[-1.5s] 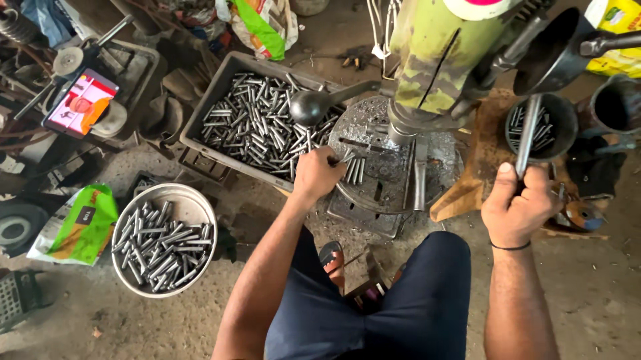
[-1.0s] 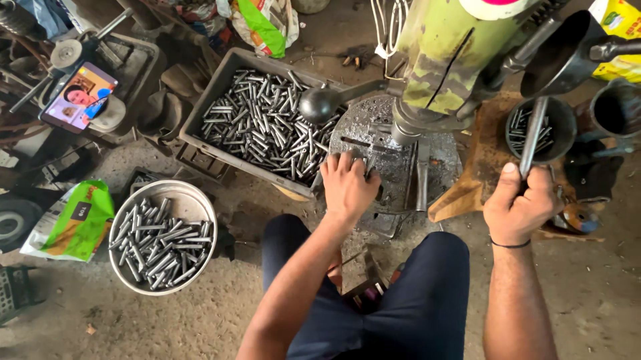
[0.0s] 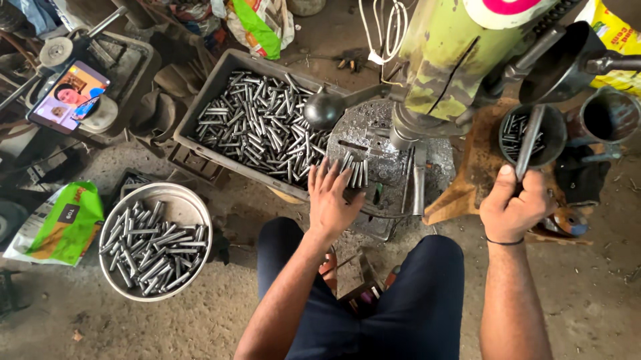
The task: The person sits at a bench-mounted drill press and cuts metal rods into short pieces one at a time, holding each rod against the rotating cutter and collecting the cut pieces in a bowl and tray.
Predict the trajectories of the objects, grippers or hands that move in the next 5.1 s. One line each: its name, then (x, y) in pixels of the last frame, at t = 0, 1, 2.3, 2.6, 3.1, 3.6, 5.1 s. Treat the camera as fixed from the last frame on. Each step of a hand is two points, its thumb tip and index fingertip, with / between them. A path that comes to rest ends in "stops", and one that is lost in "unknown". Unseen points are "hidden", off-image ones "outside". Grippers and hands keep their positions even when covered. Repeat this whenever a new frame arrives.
flat-tipped steel tool: (420, 182) (420, 182) (456, 197) (503, 225) (512, 225) (490, 203) (445, 180)
thin steel lever rod: (408, 178) (408, 178) (412, 165) (418, 160) (411, 171) (411, 160) (413, 164)
left hand: (359, 194)/(348, 169) (371, 181)/(360, 163) (410, 223)/(417, 213) (426, 217)/(432, 204) (447, 226)/(464, 218) (462, 182)/(463, 172) (414, 213)/(426, 201)
right hand: (507, 168)/(508, 180) (505, 163)/(509, 173) (462, 231)/(452, 218) (482, 253)/(471, 234) (486, 248)/(486, 248) (473, 217)/(469, 222) (445, 208)/(455, 192)

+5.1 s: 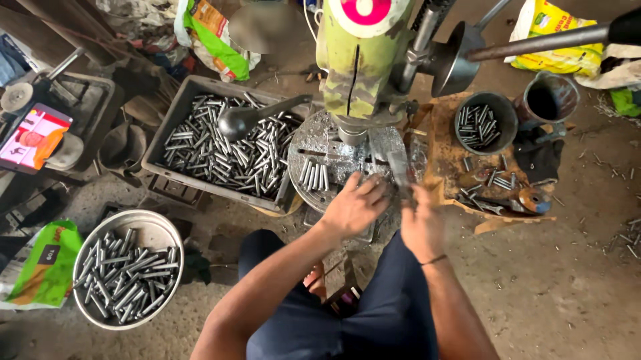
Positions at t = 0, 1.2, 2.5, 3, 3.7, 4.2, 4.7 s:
flat-tipped steel tool: (401, 175) (358, 181) stops
thin steel lever rod: (372, 163) (368, 177) stops
dark steel cylindrical sleeve: hidden (319, 151) hidden hidden hidden (335, 134) (335, 134)
left hand: (375, 209)/(386, 197) (310, 152)/(313, 152) (307, 146)/(302, 131) (301, 149)/(300, 142) (332, 131)/(334, 127) (344, 165)/(334, 140) (347, 173)/(333, 142)

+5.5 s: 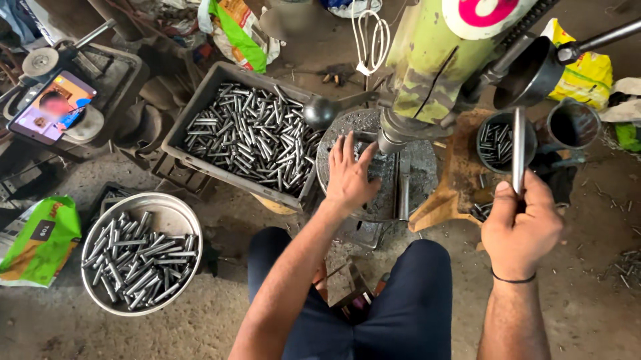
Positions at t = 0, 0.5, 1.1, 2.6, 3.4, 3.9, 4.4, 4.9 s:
drill press feed handle with black hub: (531, 73) (526, 74) (524, 74) (520, 84) (518, 86) (534, 73) (531, 75) (513, 88)
left hand: (377, 182)/(374, 143) (382, 187)/(381, 156) (422, 177)/(386, 150) (376, 179)/(362, 142) (374, 181)/(363, 148) stops
right hand: (506, 186)/(516, 173) (502, 183)/(510, 174) (500, 182)/(510, 174) (503, 187)/(503, 177) (500, 186)/(503, 176) (497, 181)/(506, 173) (494, 181)/(504, 170) (496, 181)/(500, 176)

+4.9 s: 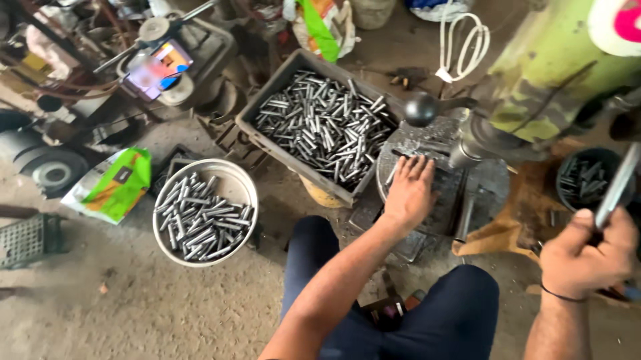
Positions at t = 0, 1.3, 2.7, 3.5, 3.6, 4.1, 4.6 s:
drill press feed handle with black hub: (627, 120) (619, 131) outside stops
right hand: (587, 221)/(593, 216) (586, 223)/(586, 217) (582, 208)/(597, 200) (581, 203)/(598, 197) stops

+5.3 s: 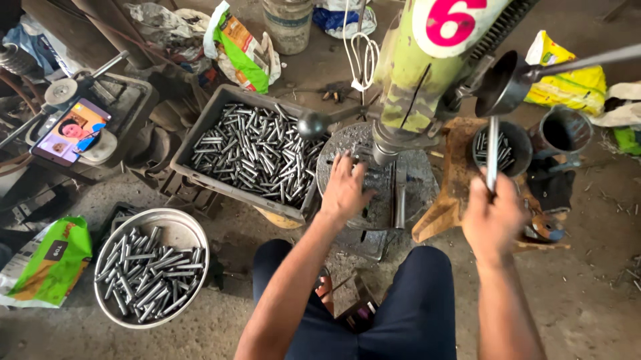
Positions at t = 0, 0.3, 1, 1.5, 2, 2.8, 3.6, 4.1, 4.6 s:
flat-tipped steel tool: (400, 197) (400, 197) (472, 230) (462, 232) (476, 234) (471, 219) (401, 195) stops
thin steel lever rod: (392, 193) (392, 187) (398, 189) (399, 176) (395, 175) (386, 173) (389, 190) stops
left hand: (374, 195)/(366, 166) (382, 236)/(393, 215) (431, 243)/(442, 234) (452, 197)/(447, 189) (442, 193)/(439, 187) (429, 188)/(428, 182) (376, 243)/(388, 225) (317, 180)/(311, 178) (305, 189)/(304, 181)
right hand: (483, 185)/(486, 178) (445, 221)/(447, 215) (468, 258)/(461, 242) (461, 233)/(468, 228) (444, 226)/(447, 225) (439, 223)/(442, 221) (395, 217)/(406, 199) (424, 228)/(425, 218) (430, 240)/(431, 233)

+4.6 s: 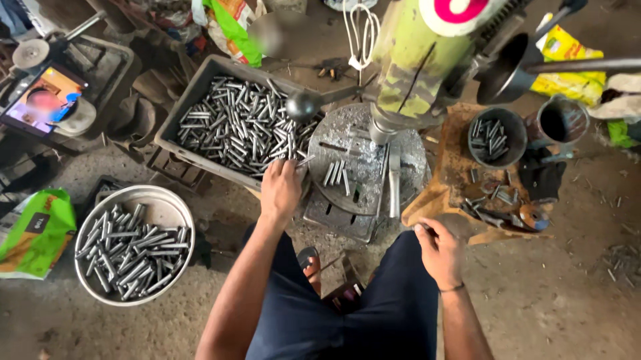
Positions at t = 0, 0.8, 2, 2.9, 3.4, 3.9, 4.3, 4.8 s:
left hand: (296, 170)/(295, 161) (328, 149)/(329, 150) (349, 126)/(353, 125) (280, 139)/(280, 132) (280, 137)/(282, 131) (279, 131)/(280, 122) (284, 136)/(286, 132) (288, 134)/(290, 133)
right hand: (419, 226)/(421, 219) (424, 230)/(426, 223) (567, 182)/(569, 172) outside outside/(640, 65) outside outside/(640, 72) outside/(640, 84)

